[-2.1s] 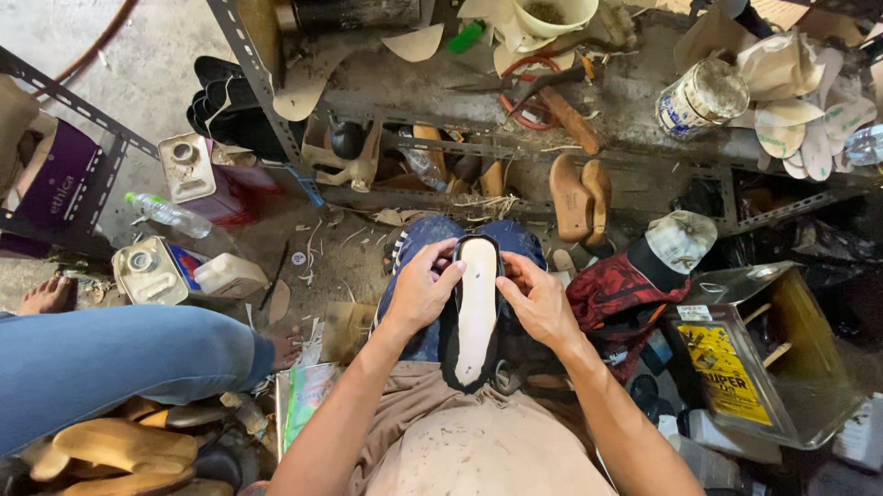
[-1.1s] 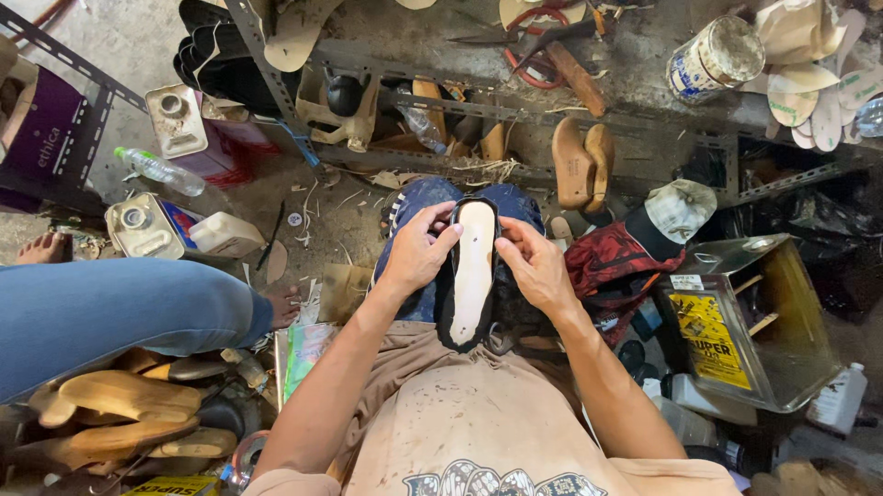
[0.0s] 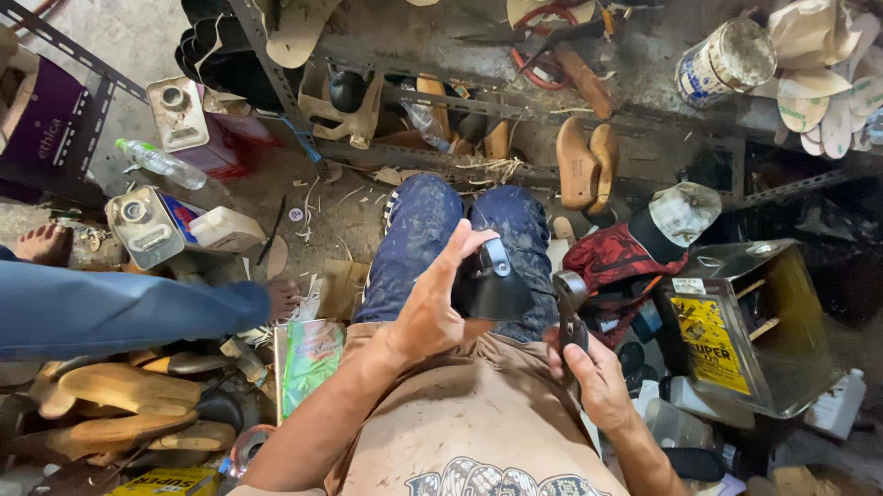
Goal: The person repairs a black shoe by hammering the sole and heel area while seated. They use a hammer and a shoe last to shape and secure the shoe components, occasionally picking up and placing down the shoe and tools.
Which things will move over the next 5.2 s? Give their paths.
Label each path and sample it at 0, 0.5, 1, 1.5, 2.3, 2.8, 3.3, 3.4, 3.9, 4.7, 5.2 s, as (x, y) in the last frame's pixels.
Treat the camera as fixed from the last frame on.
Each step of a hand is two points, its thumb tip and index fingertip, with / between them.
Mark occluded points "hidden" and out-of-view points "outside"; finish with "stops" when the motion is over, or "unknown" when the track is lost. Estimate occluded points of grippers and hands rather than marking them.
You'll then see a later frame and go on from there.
black shoe on wooden last: (488, 282) (508, 233) (525, 257) (527, 258) (486, 305) (506, 213) (509, 207) (503, 203) (484, 287) (476, 204) (481, 209)
metal pincers with dark handles: (571, 317) (553, 318) (572, 340) (581, 348) (544, 384) (554, 324) (544, 270) (537, 264) (531, 371) (507, 262) (516, 280)
left hand: (503, 309)/(461, 224) (514, 267)/(477, 179) (529, 282)/(506, 201) (529, 287)/(513, 208) (481, 346)/(473, 270) (511, 248)/(493, 176) (519, 233)/(495, 167) (514, 231)/(490, 162) (481, 321)/(445, 236) (487, 233)/(463, 163) (493, 239)/(470, 163)
right hand: (572, 345)/(546, 338) (549, 343)/(530, 314) (572, 375)/(553, 342) (579, 373)/(559, 371) (543, 397)/(546, 362) (549, 349)/(529, 325) (539, 296)/(525, 284) (533, 287)/(521, 275) (533, 367)/(527, 351) (508, 287)/(496, 275) (517, 306)/(503, 286)

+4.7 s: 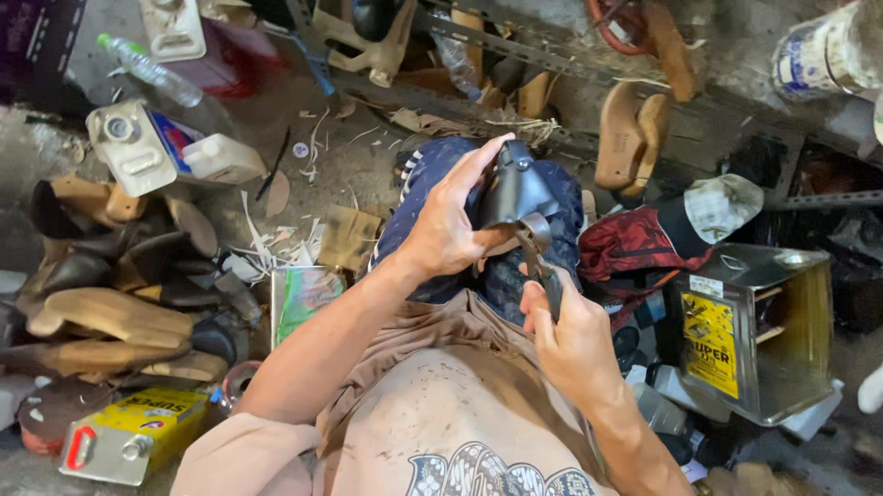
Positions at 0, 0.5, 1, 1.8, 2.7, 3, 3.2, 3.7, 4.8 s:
black shoe on wooden last: (515, 193) (521, 200) (528, 206) (524, 220) (503, 211) (503, 213) (498, 207) (507, 195) (479, 235)
metal pincers with dark handles: (539, 265) (544, 288) (556, 278) (541, 286) hidden hidden hidden hidden hidden
left hand: (522, 229)/(507, 141) (528, 237)/(517, 143) (537, 243)/(526, 150) (518, 265)/(512, 163) (518, 223)/(494, 155) (518, 227)/(487, 157) (512, 219)/(487, 162) (513, 194)/(508, 157) (494, 238)/(478, 175)
right hand: (534, 290)/(522, 272) (543, 313)/(528, 287) (551, 315)/(538, 292) (536, 302)/(535, 329) (673, 311)/(675, 265) unknown

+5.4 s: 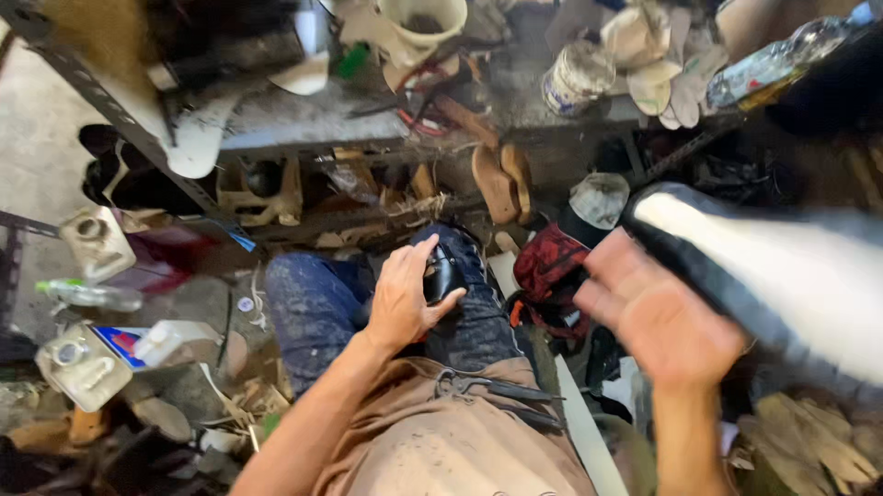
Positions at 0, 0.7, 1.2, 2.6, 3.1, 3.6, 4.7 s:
black shoe on wooden last: (441, 276) (418, 283) (409, 274) (399, 266) (401, 266) (402, 258) (411, 286)
second black shoe on wooden last: (766, 282) (566, 325) (532, 321) (539, 283) (539, 272) (541, 265) (513, 77)
left hand: (460, 291)/(432, 237) (472, 301)/(464, 243) (478, 289)/(465, 234) (443, 268)/(460, 255) (444, 274)/(458, 268) (456, 273)/(457, 264) (405, 255)/(402, 239)
right hand: (711, 302)/(656, 240) (598, 334)/(542, 325) (526, 356)/(554, 310) (566, 325)/(562, 269) (570, 309)/(554, 254) (574, 302)/(555, 248) (506, 99)/(536, 59)

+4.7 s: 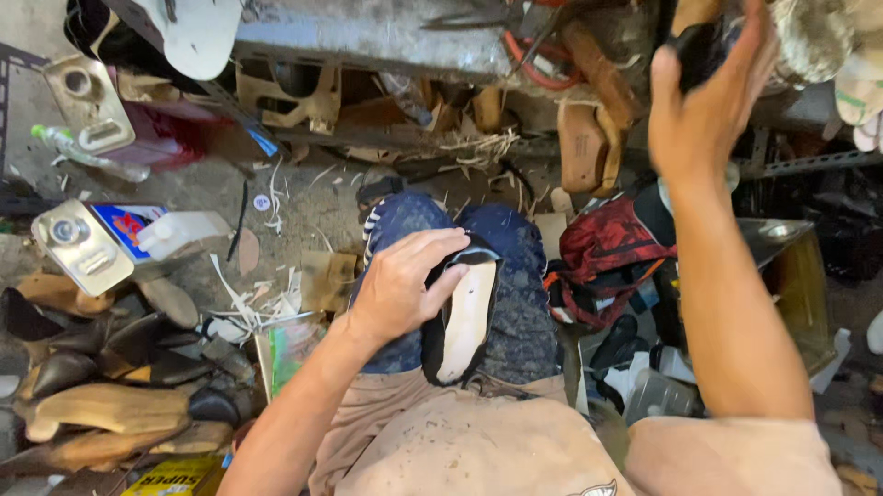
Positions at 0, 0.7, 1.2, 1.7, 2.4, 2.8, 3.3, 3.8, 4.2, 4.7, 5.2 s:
black shoe on wooden last: (462, 311) (472, 318) (494, 380) (491, 296) (493, 282) (485, 265) (477, 248) (478, 252) (488, 292) (490, 304) (485, 374)
second black shoe on wooden last: (697, 34) (690, 89) (685, 136) (685, 136) (685, 136) (685, 136) (685, 136) (685, 136) (685, 136) (685, 136) (663, 77)
metal pincers with dark handles: (499, 390) (558, 407) (604, 373) (538, 392) (540, 372) (525, 345) (516, 312) (516, 312) (521, 350) (524, 387) (538, 423)
left hand: (464, 268)/(464, 245) (478, 252)/(489, 211) (501, 402)/(452, 309) (507, 341)/(470, 236) (507, 315)/(477, 226) (503, 306)/(471, 206) (496, 285)/(462, 189) (503, 293)/(466, 194) (487, 338)/(463, 232) (514, 335)/(469, 249) (519, 427)/(472, 352)
right hand: (663, 60)/(749, 12) (572, 417)/(561, 406) (581, 380)/(555, 384) (532, 406)/(513, 367) (532, 396)/(519, 368) (523, 371)/(509, 353) (516, 333)/(507, 311) (515, 328)/(507, 311) (522, 364)/(519, 349) (533, 415)/(523, 378) outside

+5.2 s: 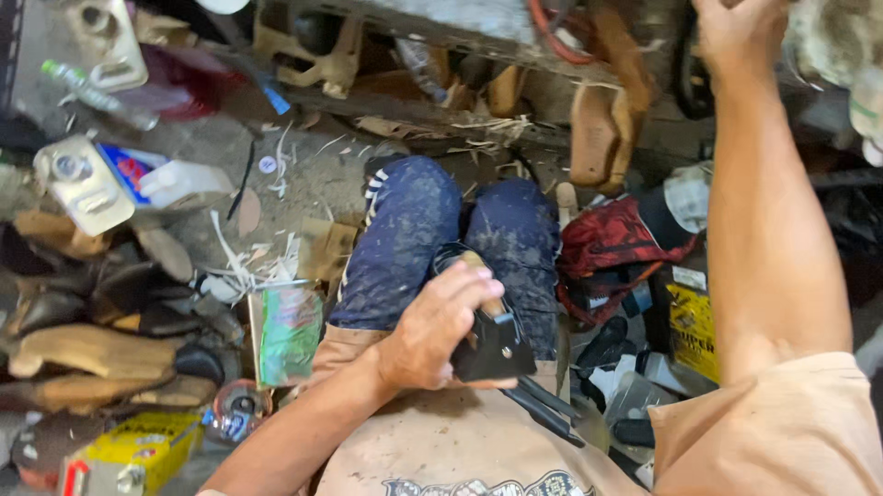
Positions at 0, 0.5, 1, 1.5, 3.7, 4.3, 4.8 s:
black shoe on wooden last: (487, 328) (498, 292) (473, 267) (460, 261) (486, 280) (463, 225) (460, 232)
second black shoe on wooden last: (694, 66) (736, 183) (625, 358) (607, 345) (664, 327) hidden hidden
left hand: (514, 387)/(478, 301) (545, 341)/(537, 260) (555, 304)/(550, 236) (552, 297)/(545, 231) (489, 251)/(477, 232) (476, 200)/(469, 191) (471, 201)/(466, 189)
right hand: outside (817, 194)/(713, 159) (610, 394)/(617, 356) (608, 394)/(616, 350) (642, 291)/(624, 256) unknown

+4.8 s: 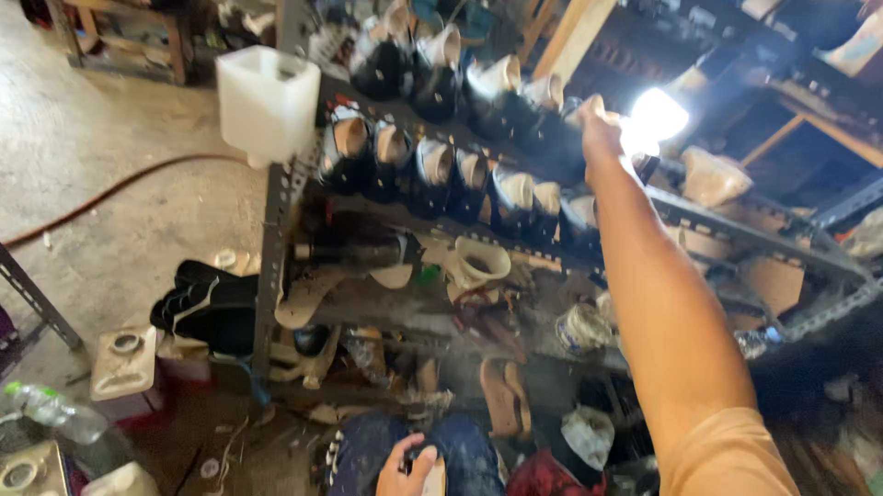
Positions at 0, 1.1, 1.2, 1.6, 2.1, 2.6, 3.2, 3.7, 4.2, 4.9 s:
black shoe on wooden last: (429, 471) outside outside outside outside (484, 472) outside (445, 471) (447, 491) (464, 447)
wooden-handled hammer: (494, 331) (534, 450) (541, 468) (525, 465) (509, 449) (552, 363) (536, 328) stops
left hand: (436, 437)/(426, 436) (457, 452)/(452, 429) (460, 452)/(455, 429) (455, 457)/(457, 434) (475, 482)/(458, 435) (495, 495)/(474, 426) outside/(448, 470) outside/(490, 425) outside/(451, 490) (446, 452)/(447, 442)
right hand: (593, 97)/(590, 120) (509, 450)/(515, 466) (508, 473)/(510, 482) (498, 484)/outside (482, 474)/(494, 479) (530, 372)/(530, 376) (514, 341)/(525, 318) outside outside outside

